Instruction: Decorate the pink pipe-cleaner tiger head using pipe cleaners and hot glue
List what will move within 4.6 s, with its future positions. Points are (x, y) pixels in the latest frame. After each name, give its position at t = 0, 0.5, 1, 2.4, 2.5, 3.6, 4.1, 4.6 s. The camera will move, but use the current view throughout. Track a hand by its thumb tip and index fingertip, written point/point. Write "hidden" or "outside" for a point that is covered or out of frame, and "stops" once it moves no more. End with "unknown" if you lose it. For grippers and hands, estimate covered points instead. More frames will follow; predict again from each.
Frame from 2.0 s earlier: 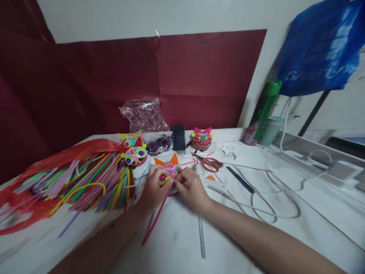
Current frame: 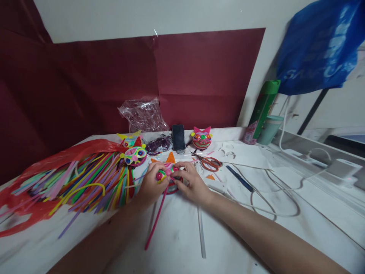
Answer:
long magenta pipe cleaner: (157, 218) (160, 216) (166, 220) (155, 215) (155, 215) (156, 211) (159, 205) (158, 204)
left hand: (166, 176)/(167, 173) (167, 175)/(168, 172) (167, 179)/(168, 171) (166, 177)/(166, 173) (166, 176)/(167, 173) (170, 173)/(174, 166) (172, 166)/(171, 162) (170, 168)/(170, 163)
right hand: (176, 181)/(171, 177) (176, 184)/(171, 182) (175, 183)/(172, 182) (179, 180)/(174, 179) (177, 182)/(172, 182) (182, 172)/(178, 174) (224, 144)/(220, 146) (208, 163)/(209, 165)

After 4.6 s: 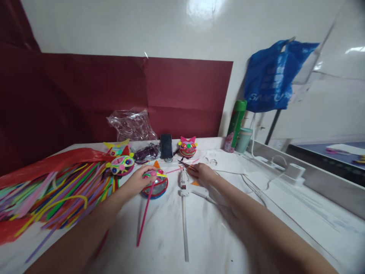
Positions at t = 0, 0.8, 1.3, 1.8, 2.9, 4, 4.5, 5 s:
long magenta pipe cleaner: (145, 212) (140, 216) (138, 216) (139, 218) (126, 242) stops
red-handled scissors: (188, 166) (186, 202) (181, 198) (181, 198) (180, 198) (200, 179) stops
left hand: (157, 175)/(158, 171) (155, 178)/(158, 172) (156, 179)/(159, 172) (157, 180)/(159, 174) (157, 181)/(161, 175) (155, 183)/(158, 175) stops
right hand: (193, 171)/(194, 173) (175, 206)/(180, 206) (173, 196)/(180, 203) (173, 195)/(180, 203) (169, 203)/(177, 205) (161, 190)/(159, 190) (162, 191)/(161, 192) (165, 186)/(164, 188)

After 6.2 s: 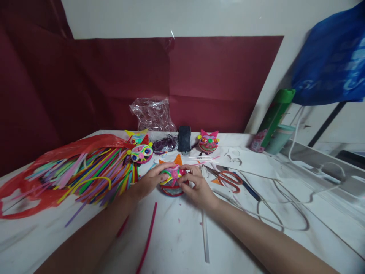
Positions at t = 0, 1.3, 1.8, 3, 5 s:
white hot glue gun: (213, 192) (213, 192) (213, 192) (206, 172) (213, 197)
left hand: (168, 176)/(175, 165) (173, 177)/(175, 168) (176, 175)/(176, 166) (174, 179)/(177, 168) (179, 191)/(182, 169)
right hand: (180, 183)/(178, 185) (182, 183)/(182, 186) (225, 155)/(222, 157) (204, 182)/(199, 178) (214, 211)/(214, 213)

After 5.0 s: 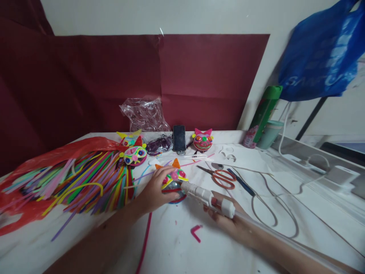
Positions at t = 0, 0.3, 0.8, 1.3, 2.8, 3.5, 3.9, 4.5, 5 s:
white hot glue gun: (208, 198) (207, 198) (208, 198) (208, 198) (211, 197) (211, 197) (215, 194) (213, 199) (207, 207)
right hand: (210, 211)/(210, 214) (210, 212)/(212, 214) (210, 212)/(214, 214) (210, 210)/(212, 212) (217, 211)/(217, 212) (217, 210)/(219, 212) (218, 207)/(217, 210) (215, 211)/(219, 215) (214, 217)/(219, 224)

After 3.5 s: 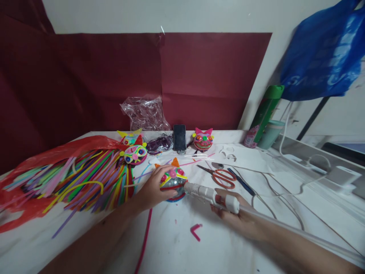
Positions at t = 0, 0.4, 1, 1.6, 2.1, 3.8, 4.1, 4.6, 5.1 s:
short bent magenta pipe cleaner piece: (194, 230) (194, 230) (194, 230) (194, 230) (194, 230) (194, 230) (196, 231) (186, 190) (183, 189)
white hot glue gun: (211, 196) (215, 193) (213, 199) (207, 206) (207, 206) hidden (220, 187) stops
left hand: (174, 192)/(175, 169) (174, 192)/(175, 169) (176, 194)/(179, 171) (178, 193)/(179, 170) (178, 193)/(179, 170) (174, 191)/(176, 168) (176, 192)/(179, 169) (177, 193)/(181, 171) (178, 194)/(183, 172)
right hand: (217, 209)/(219, 211) (218, 206)/(217, 209) (215, 210)/(219, 214) (214, 216)/(219, 223) (213, 216)/(218, 222) unknown

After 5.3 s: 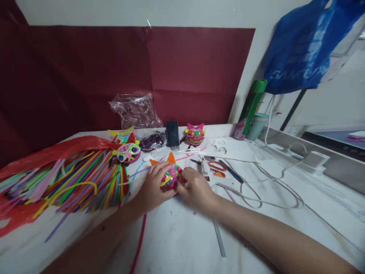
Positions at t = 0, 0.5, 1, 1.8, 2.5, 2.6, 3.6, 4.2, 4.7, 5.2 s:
left hand: (173, 187)/(176, 166) (171, 182)/(176, 166) (169, 182)/(174, 166) (168, 181)/(172, 166) (168, 181)/(173, 166) (168, 181)/(173, 165) (170, 177)/(174, 168) (168, 180)/(173, 167) (168, 182)/(173, 167) (165, 181)/(172, 166)
right hand: (181, 183)/(181, 186) (182, 183)/(181, 185) (184, 181)/(182, 182) (184, 182)/(175, 181) (185, 176)/(180, 176) (185, 178)/(180, 180) (185, 185)/(177, 184) stops

